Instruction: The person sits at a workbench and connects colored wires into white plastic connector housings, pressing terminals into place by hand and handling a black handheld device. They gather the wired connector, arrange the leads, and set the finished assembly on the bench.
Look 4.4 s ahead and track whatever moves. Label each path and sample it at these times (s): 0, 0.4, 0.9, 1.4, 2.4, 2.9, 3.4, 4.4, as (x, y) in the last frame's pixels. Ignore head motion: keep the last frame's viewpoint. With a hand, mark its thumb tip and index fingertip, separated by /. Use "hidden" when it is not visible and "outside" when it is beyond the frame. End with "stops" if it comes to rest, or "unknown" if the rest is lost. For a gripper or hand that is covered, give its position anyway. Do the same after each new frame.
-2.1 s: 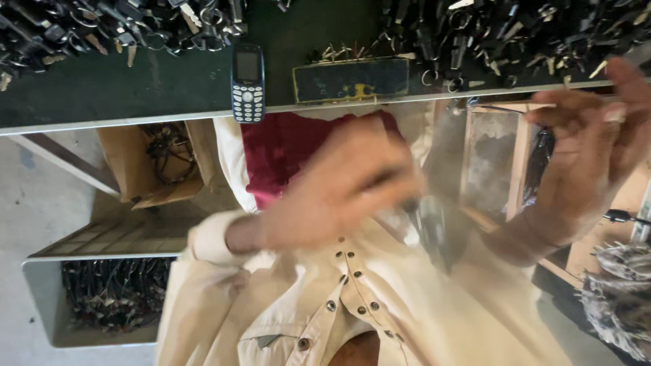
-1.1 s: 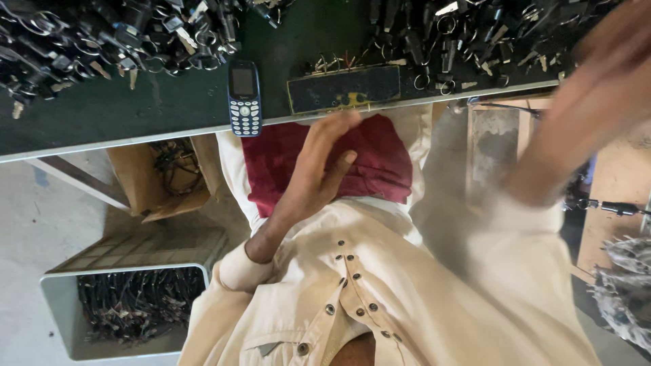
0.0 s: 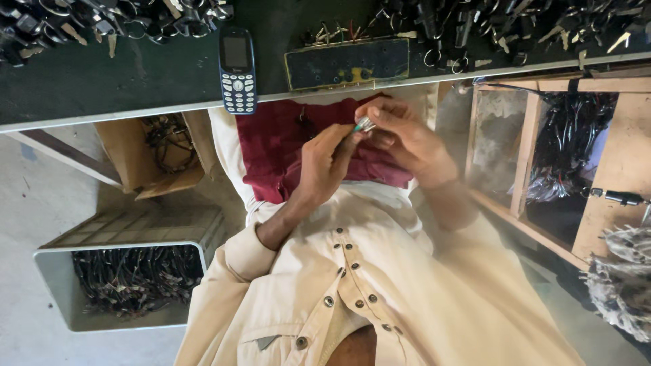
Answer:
black ignition switch with colored wires and white connector: (362, 127) (346, 123) (352, 130) (346, 136) (351, 137) (353, 141) (351, 135) (356, 115)
left hand: (356, 136)/(355, 130) (347, 125)/(354, 128) (359, 137)/(367, 136) (354, 141)/(360, 144) (354, 146)/(356, 152) (352, 145)/(360, 146) (354, 130)/(362, 135) (357, 98)/(359, 105)
right hand: (375, 114)/(365, 116) (375, 136)/(369, 128) (373, 123)/(366, 125) (359, 133)/(355, 134) (353, 135)/(349, 129) (354, 139)/(350, 130) (393, 118)/(384, 115) (372, 94)/(369, 108)

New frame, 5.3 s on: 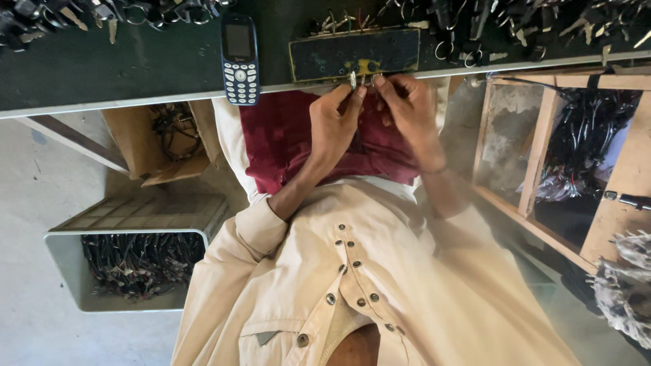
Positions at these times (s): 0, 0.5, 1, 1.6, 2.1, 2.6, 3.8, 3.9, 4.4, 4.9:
black ignition switch with colored wires and white connector: (362, 104) (358, 117) (358, 117) (353, 119) (350, 121) (354, 115) (378, 142) (383, 144) (381, 131) (375, 124)
black-headed keys on a ring: hidden hidden hidden hidden hidden hidden (417, 143) (434, 141) (456, 107) (438, 113)
left hand: (362, 88)/(357, 98) (349, 96)/(344, 109) (350, 97)/(345, 112) (343, 95)/(336, 110) (340, 89)/(336, 106) (338, 83)/(346, 96) (391, 156)/(388, 129) (399, 155)/(394, 129) (389, 147)/(384, 114) (383, 139)/(382, 111)
right hand: (379, 79)/(375, 95) (366, 91)/(361, 96) (367, 91)/(363, 94) (367, 91)/(363, 95) (386, 91)/(369, 100) (355, 140)/(353, 129) (430, 157)/(419, 135) (449, 156)/(437, 138) (437, 107)/(450, 99) (439, 113)/(453, 105)

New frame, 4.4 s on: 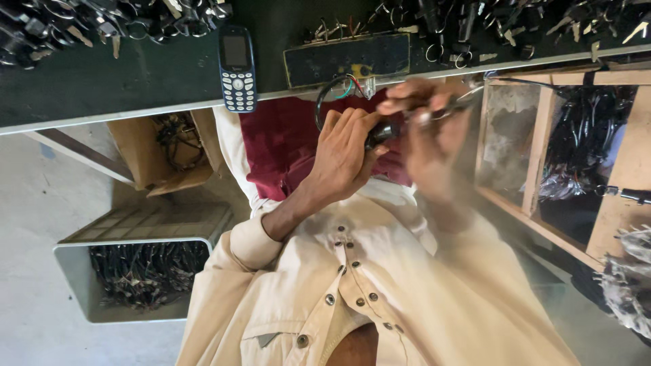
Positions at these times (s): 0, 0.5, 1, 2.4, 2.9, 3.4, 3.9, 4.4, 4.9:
black ignition switch with colored wires and white connector: (376, 133) (370, 126) (370, 122) hidden hidden hidden hidden hidden hidden
black ignition switch with colored wires and white connector: hidden hidden hidden hidden hidden outside (338, 86) (363, 125) (339, 109)
black-headed keys on a ring: (448, 107) (430, 113) (409, 111) hidden hidden hidden hidden hidden hidden
left hand: (385, 148)/(378, 116) (379, 141)/(376, 114) (369, 139)/(371, 109) (371, 153)/(382, 135) (360, 145)/(379, 136) (362, 157)/(383, 143) (348, 97)/(359, 102) (363, 133)/(368, 143) (344, 112)/(359, 119)
right hand: (429, 108)/(441, 99) (431, 113)/(444, 105) (406, 104)/(402, 98) unknown

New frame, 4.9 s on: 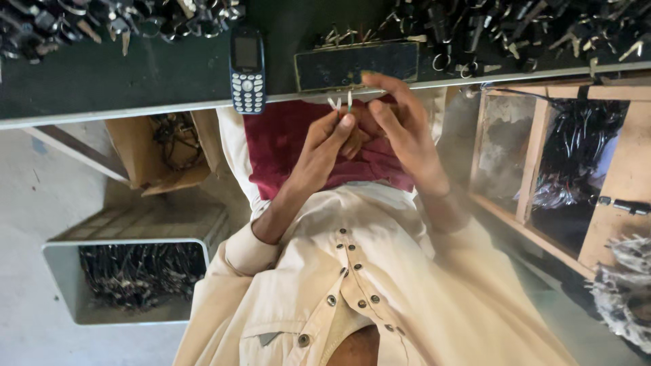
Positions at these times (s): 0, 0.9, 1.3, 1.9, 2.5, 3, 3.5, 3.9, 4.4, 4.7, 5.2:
black ignition switch with colored wires and white connector: (346, 114) (356, 116) (356, 121) (354, 123) (361, 126) (359, 129) (357, 129) (357, 129) (359, 116) stops
left hand: (350, 117)/(365, 124) (355, 128)/(359, 125) (349, 131)/(354, 128) (354, 129)/(357, 133) (360, 132)/(365, 130) (364, 133)/(366, 131) (366, 142)/(367, 144) (365, 142)/(364, 144) (359, 121)/(365, 123) (361, 110)/(365, 114) (361, 105)/(360, 119)
right hand: (376, 109)/(368, 93) (373, 108)/(370, 108) (360, 121)/(361, 121) (366, 123)/(366, 127) (366, 131)/(370, 130) (370, 124)/(374, 128) (364, 122)/(362, 118) (360, 126)/(362, 130) (392, 115)/(379, 92) (396, 111)/(389, 108) (392, 110)/(386, 112)

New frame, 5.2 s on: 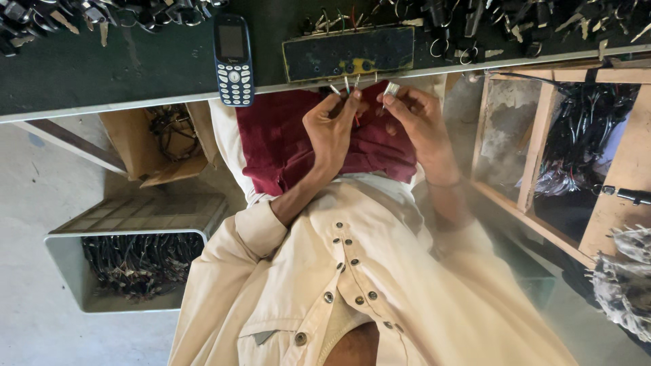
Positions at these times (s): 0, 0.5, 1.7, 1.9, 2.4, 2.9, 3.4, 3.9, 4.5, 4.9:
black ignition switch with colored wires and white connector: (357, 105) (356, 95) (354, 107) (354, 107) (351, 105) (352, 107) (352, 102) (369, 100) (387, 140) (403, 139)
black-headed keys on a ring: hidden hidden hidden hidden hidden hidden hidden hidden (423, 155) (424, 134)
left hand: (356, 94)/(356, 109) (357, 86)/(356, 97) (346, 92)/(348, 95) (343, 91)/(346, 98) (333, 94)/(330, 111) (338, 91)/(329, 115) (339, 87)/(334, 109) (319, 93)/(325, 99) (390, 167)/(407, 142) (405, 157)/(404, 133)
right hand: (388, 99)/(383, 101) (378, 90)/(378, 93) (362, 88)/(358, 91) (363, 90)/(358, 93) (355, 95)/(357, 101) (354, 88)/(353, 92) (332, 106)/(323, 88) (403, 100)/(413, 78) (426, 160)/(420, 153) (485, 152)/(473, 140)

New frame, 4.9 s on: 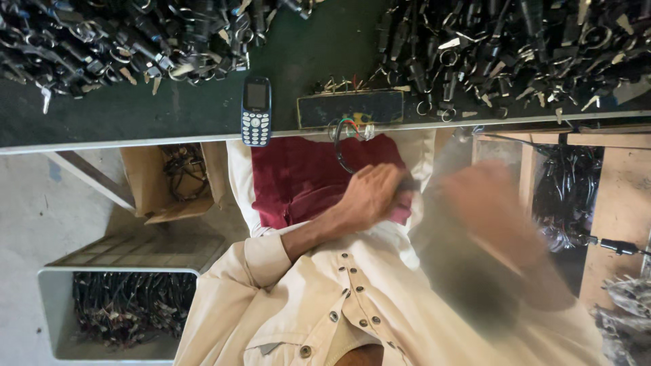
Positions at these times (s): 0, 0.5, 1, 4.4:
black ignition switch with colored wires and white connector: (397, 183) (383, 172) (379, 170) (508, 202)
black-headed keys on a ring: (415, 179) (414, 146) (405, 141) hidden
left hand: (399, 199)/(398, 178) (389, 187)/(387, 159) (385, 187)/(382, 160) (400, 204)/(419, 175)
right hand: (470, 197)/(459, 186) (407, 164)/(426, 131) (406, 149)/(418, 124) (543, 195)/(523, 190)

